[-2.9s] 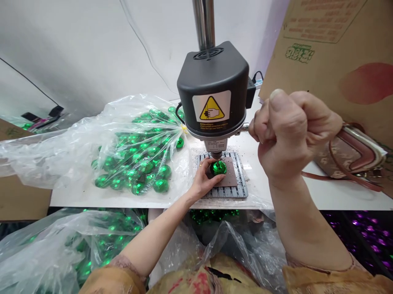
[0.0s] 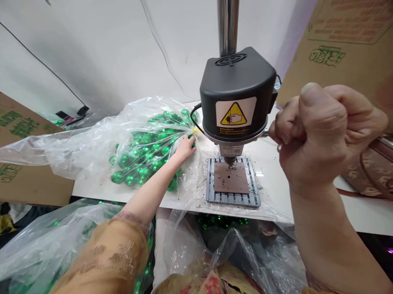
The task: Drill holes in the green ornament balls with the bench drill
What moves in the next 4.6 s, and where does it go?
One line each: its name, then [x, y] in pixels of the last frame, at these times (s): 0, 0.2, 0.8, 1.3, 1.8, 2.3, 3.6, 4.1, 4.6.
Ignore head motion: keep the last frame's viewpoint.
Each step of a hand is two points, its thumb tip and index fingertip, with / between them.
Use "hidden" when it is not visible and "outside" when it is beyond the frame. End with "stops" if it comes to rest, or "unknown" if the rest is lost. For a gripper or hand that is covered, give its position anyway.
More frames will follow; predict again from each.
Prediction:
green ornament ball: [204, 153] [206, 154] [229, 170] [233, 173] [233, 173] [232, 173] hidden hidden hidden
green ornament ball: hidden hidden [191, 146] [191, 146] [191, 146] [191, 146] [191, 146] [189, 145] [220, 165]
right hand: [304, 91]/[300, 137] [304, 93]/[301, 139] [308, 91]/[307, 137] [309, 93]/[306, 138] [289, 144]/[306, 172] [275, 159]/[301, 182] [306, 99]/[305, 146] stops

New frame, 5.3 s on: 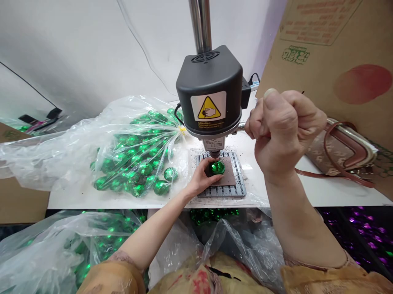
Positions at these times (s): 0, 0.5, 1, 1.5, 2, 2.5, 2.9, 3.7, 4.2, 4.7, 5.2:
green ornament ball: [217, 167] [218, 167] [217, 167] [216, 167] [209, 198] hidden hidden hidden hidden hidden hidden
green ornament ball: [170, 175] [170, 175] [170, 175] [170, 175] [170, 175] [165, 174] [161, 171] [209, 166] [214, 168] [216, 167] [219, 166]
left hand: [223, 175]/[218, 160] [223, 176]/[216, 161] [224, 176]/[217, 162] [224, 176]/[217, 162] [222, 203]/[215, 189] [177, 180]/[182, 176] [169, 176]/[172, 173] [215, 171]/[211, 158] [218, 173]/[214, 158] [221, 173]/[213, 160] [223, 175]/[215, 162]
right hand: [267, 95]/[272, 134] [259, 126]/[276, 154] [250, 149]/[275, 168] [248, 158]/[266, 174] [263, 89]/[269, 130] [266, 91]/[269, 131] [265, 94]/[270, 132] [268, 93]/[271, 131] [267, 95]/[271, 132] [267, 96]/[272, 132] [263, 111]/[275, 142]

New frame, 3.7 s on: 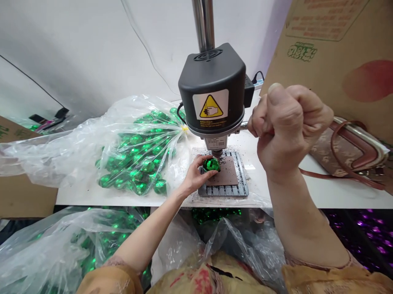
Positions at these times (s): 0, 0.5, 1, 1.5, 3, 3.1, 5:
green ornament ball: [211, 165] [215, 167] [217, 167] [220, 166] [215, 168] [214, 173] hidden
left hand: [217, 170]/[213, 157] [220, 173]/[216, 157] [223, 172]/[215, 159] [226, 175]/[217, 161] [225, 176]/[215, 163] [224, 181]/[213, 167] unknown
right hand: [271, 90]/[275, 130] [271, 93]/[274, 131] [271, 93]/[275, 131] [266, 109]/[279, 141] [264, 90]/[275, 131] [263, 80]/[274, 123] unknown

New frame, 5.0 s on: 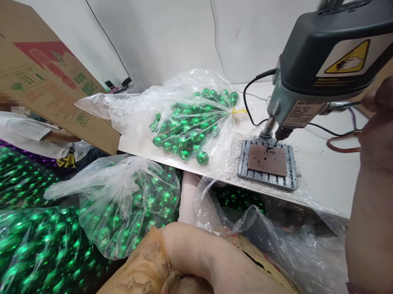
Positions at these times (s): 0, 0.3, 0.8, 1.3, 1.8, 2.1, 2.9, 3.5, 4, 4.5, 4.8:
green ornament ball: hidden hidden hidden hidden [281, 113] [281, 113] [250, 123] [265, 131] [269, 139] [275, 146] [275, 147]
metal drill press lever: hidden hidden [360, 102] [369, 92] [369, 88] [367, 88] [371, 85] stops
clear plastic bag of green balls: [172, 118] [172, 118] [172, 122] [180, 114] [172, 111] [174, 110] [192, 107] stops

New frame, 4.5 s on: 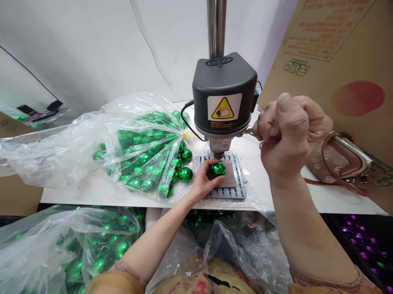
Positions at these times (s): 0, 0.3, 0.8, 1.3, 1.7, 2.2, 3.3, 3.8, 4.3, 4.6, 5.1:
green ornament ball: [219, 169] [219, 169] [219, 169] [219, 170] [215, 175] [208, 249] hidden hidden hidden hidden hidden
green ornament ball: [186, 174] [186, 174] [186, 174] [186, 174] [186, 174] [186, 174] [199, 167] [213, 168] [218, 170] stops
left hand: [224, 176]/[218, 162] [224, 174]/[217, 162] [224, 175]/[217, 163] [225, 175]/[217, 163] [223, 181]/[214, 171] [211, 256]/[219, 251] [199, 166]/[200, 159] [217, 171]/[212, 160] [225, 176]/[219, 161] stops
right hand: [282, 98]/[280, 134] [280, 100]/[281, 136] [267, 136]/[275, 164] [257, 157]/[275, 174] [271, 92]/[276, 130] [282, 87]/[284, 124] [282, 92]/[280, 131] [284, 94]/[283, 132] [282, 98]/[280, 135] [275, 127]/[283, 154] [261, 150]/[277, 168]

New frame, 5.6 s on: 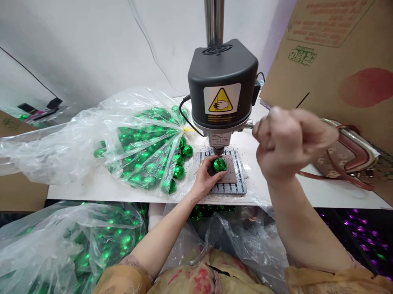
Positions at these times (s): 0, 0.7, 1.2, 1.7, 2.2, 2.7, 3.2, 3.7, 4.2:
green ornament ball: [179, 173] [179, 173] [206, 167] [218, 163] [220, 164] [220, 165] [218, 166] [233, 210] hidden
green ornament ball: [179, 161] [179, 161] [179, 161] [179, 161] [179, 161] [179, 161] [179, 161] [179, 161] [198, 162]
left hand: [225, 171]/[218, 158] [196, 202]/[201, 197] [208, 170]/[201, 160] [221, 170]/[214, 156] [225, 174]/[218, 158] [224, 174]/[217, 159] [223, 174]/[215, 161] [194, 169]/[195, 165] [198, 159]/[198, 153]
right hand: [267, 128]/[277, 156] [286, 74]/[282, 118] [284, 76]/[283, 119] [284, 79]/[282, 122] [276, 117]/[285, 147] [259, 148]/[279, 166] [276, 87]/[280, 129] [280, 75]/[281, 120] [282, 76]/[282, 119]

